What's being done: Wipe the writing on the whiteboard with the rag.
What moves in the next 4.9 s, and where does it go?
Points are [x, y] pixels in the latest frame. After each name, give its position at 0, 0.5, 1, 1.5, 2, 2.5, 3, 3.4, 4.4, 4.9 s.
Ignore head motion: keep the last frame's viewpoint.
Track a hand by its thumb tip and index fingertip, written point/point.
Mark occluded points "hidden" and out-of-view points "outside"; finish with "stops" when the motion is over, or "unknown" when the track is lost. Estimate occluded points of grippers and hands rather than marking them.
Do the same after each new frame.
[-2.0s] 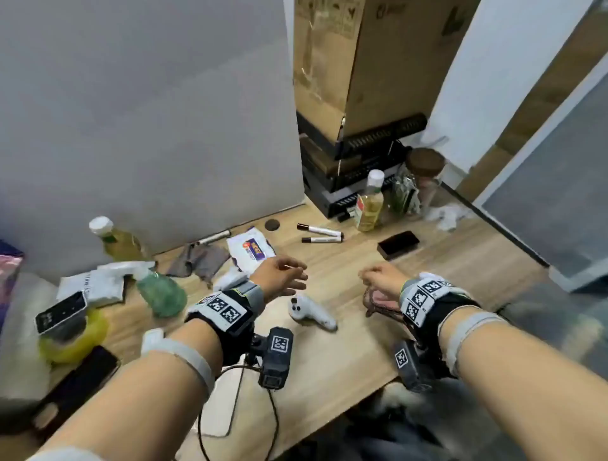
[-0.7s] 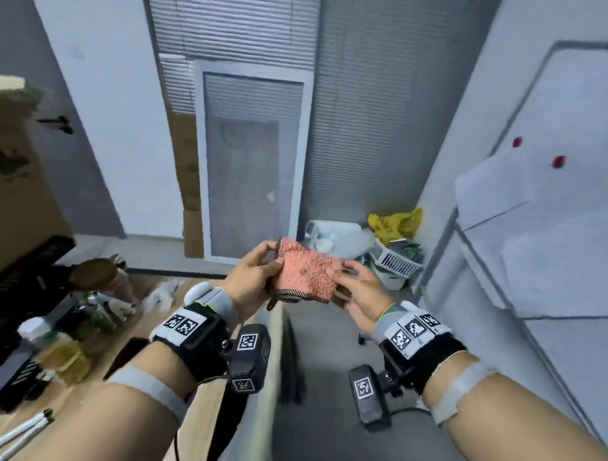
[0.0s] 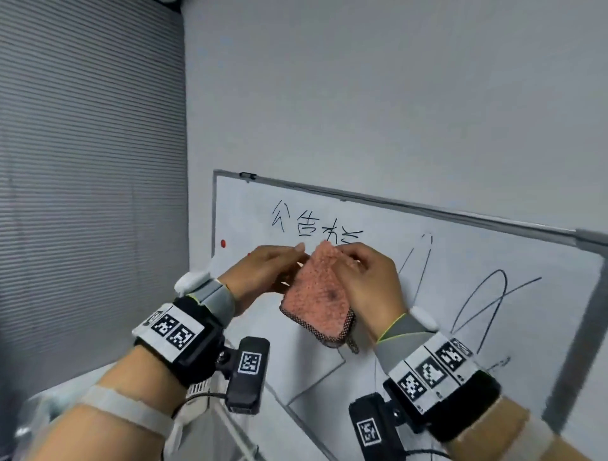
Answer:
pink rag with dark trim: [319, 295] [348, 246] [292, 237] [295, 236] [304, 225] [310, 224] [287, 217] [301, 222] [288, 224] [310, 233]
left hand: [304, 245]/[315, 265] [281, 183]/[304, 168] [277, 203]/[281, 201] [261, 185]/[279, 176] [266, 197]/[287, 182] [266, 195]/[285, 182] [259, 194]/[278, 179] [261, 195]/[282, 181] [266, 194]/[286, 176] [284, 195]/[315, 186]
right hand: [335, 261]/[332, 254] [340, 208]/[335, 200] [284, 201]/[284, 193] [271, 192]/[276, 198] [292, 198]/[295, 196] [291, 195]/[290, 187] [270, 181]/[276, 175] [285, 195]/[286, 188] [275, 191]/[278, 185] [304, 202]/[301, 188]

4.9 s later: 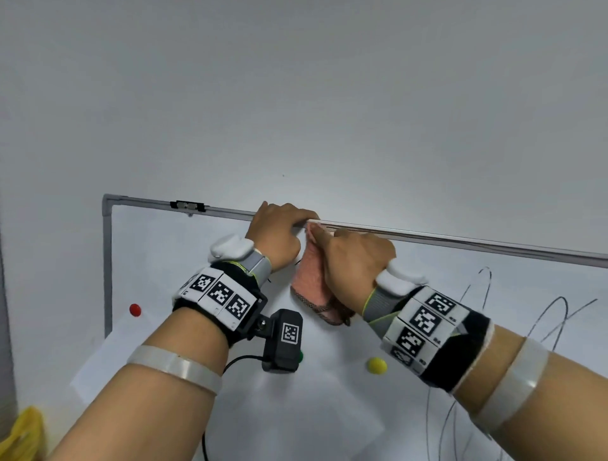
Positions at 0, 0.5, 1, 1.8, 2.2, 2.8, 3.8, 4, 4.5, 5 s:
pink rag with dark trim: [313, 278] [346, 279] [366, 278] [467, 293] [467, 295] [511, 299] [484, 295] [534, 305] [552, 361] outside
left hand: [289, 235]/[318, 220] [301, 231]/[331, 217] [323, 238]/[357, 220] [369, 243]/[390, 228] [430, 245]/[454, 235] [480, 252]/[509, 238] [459, 249]/[502, 238] [449, 250]/[495, 235] [499, 269]/[520, 239] outside
right hand: [325, 244]/[311, 224] [349, 242]/[334, 229] [371, 249]/[357, 231] [493, 273]/[465, 244] [501, 274]/[483, 240] [523, 279]/[516, 243] [502, 278]/[486, 241] [575, 296]/[553, 251] [596, 350]/[569, 306] outside

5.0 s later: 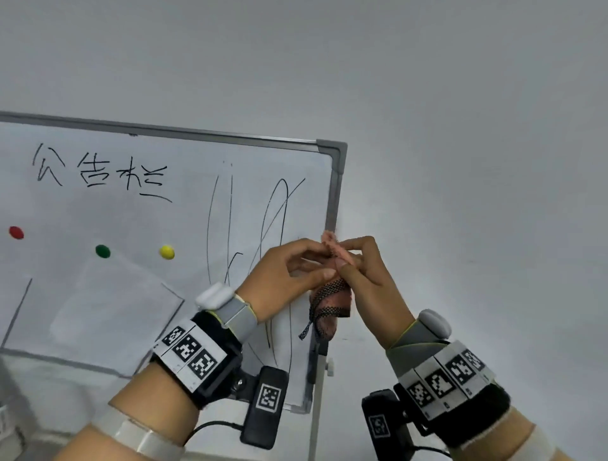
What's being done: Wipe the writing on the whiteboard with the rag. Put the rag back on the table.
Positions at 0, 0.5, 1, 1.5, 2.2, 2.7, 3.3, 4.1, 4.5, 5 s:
pink rag with dark trim: [332, 290] [318, 281] [324, 291] [334, 286] [323, 339] [321, 347] [323, 366] [325, 335] [302, 346] outside
left hand: [333, 274]/[334, 255] [322, 262]/[321, 251] [318, 267]/[314, 272] [323, 261]/[316, 270] [313, 315]/[307, 322] [315, 321]/[309, 327] [308, 347]/[306, 352] [317, 309]/[312, 315] [285, 326]/[286, 322] outside
right hand: [339, 261]/[338, 252] [351, 267]/[340, 242] [344, 269]/[327, 248] [354, 242]/[330, 250] [346, 272]/[325, 283] [341, 301]/[322, 315] [348, 297]/[323, 314] [351, 286]/[325, 308] [317, 315]/[317, 317] outside

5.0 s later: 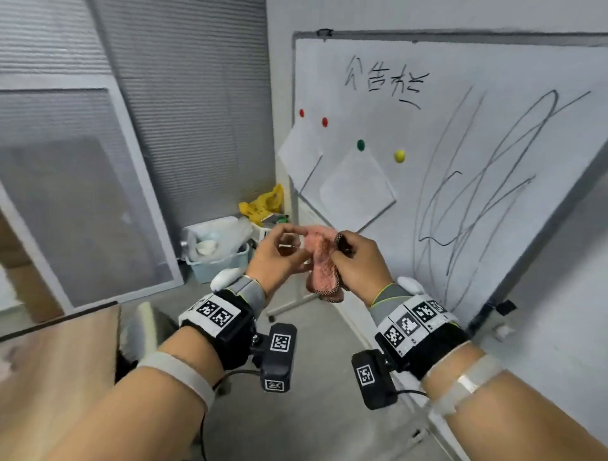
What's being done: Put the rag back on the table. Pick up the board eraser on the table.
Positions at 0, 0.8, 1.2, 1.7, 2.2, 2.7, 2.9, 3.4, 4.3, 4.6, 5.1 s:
pink rag with dark trim: [323, 263] outside outside outside outside outside outside stops
left hand: [312, 251]/[306, 236] outside outside outside outside outside outside [158, 268]/[158, 279] [285, 227]/[284, 230] [161, 286]/[164, 284] outside
right hand: [328, 251]/[323, 247] [52, 349]/[23, 351] outside outside outside [1, 428]/outside [18, 426]/[31, 401] [196, 284]/[194, 276] [293, 241]/[286, 238] [193, 279]/[183, 280] [53, 375]/[44, 378]

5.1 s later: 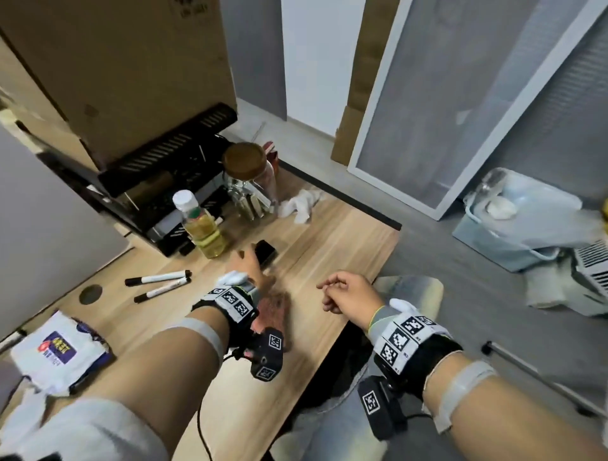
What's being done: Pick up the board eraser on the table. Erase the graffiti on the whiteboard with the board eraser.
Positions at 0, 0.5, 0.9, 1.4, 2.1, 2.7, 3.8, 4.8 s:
dark gray board eraser: [261, 254] [334, 262] outside hidden hidden hidden hidden hidden
left hand: [273, 279]/[252, 251] [342, 274]/[338, 260] unknown
right hand: [327, 289]/[322, 291] [366, 282]/[366, 275] unknown

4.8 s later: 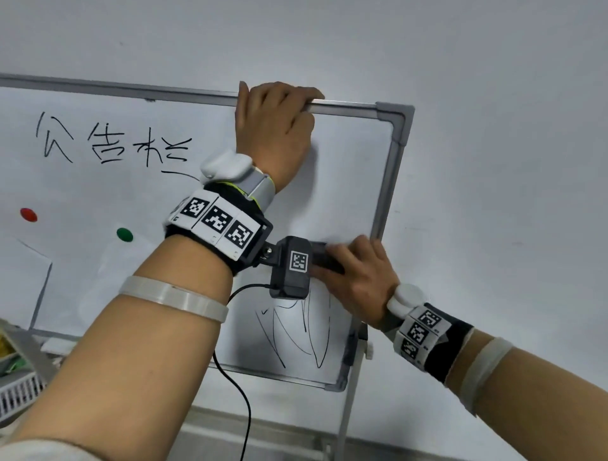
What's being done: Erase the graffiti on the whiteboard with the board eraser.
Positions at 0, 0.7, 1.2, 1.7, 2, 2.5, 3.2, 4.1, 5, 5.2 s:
dark gray board eraser: [325, 259] [314, 312] [294, 293] [309, 354] [320, 336] [313, 368] [272, 333] [261, 349] [315, 348] [317, 311]
left hand: [296, 110]/[319, 94] [299, 170]/[294, 128] [310, 286]/[314, 295] [311, 345]/[308, 356] [320, 327]/[310, 342] [313, 352]/[300, 366] [272, 316]/[255, 331] [268, 331]/[247, 345] [319, 327]/[297, 343] [324, 307]/[301, 316]
right hand: [329, 271]/[304, 264] [322, 318]/[294, 317] [321, 308]/[306, 281] [357, 302]/[363, 310] [365, 317]/[360, 328] [366, 317]/[363, 330] [366, 291]/[363, 308] stops

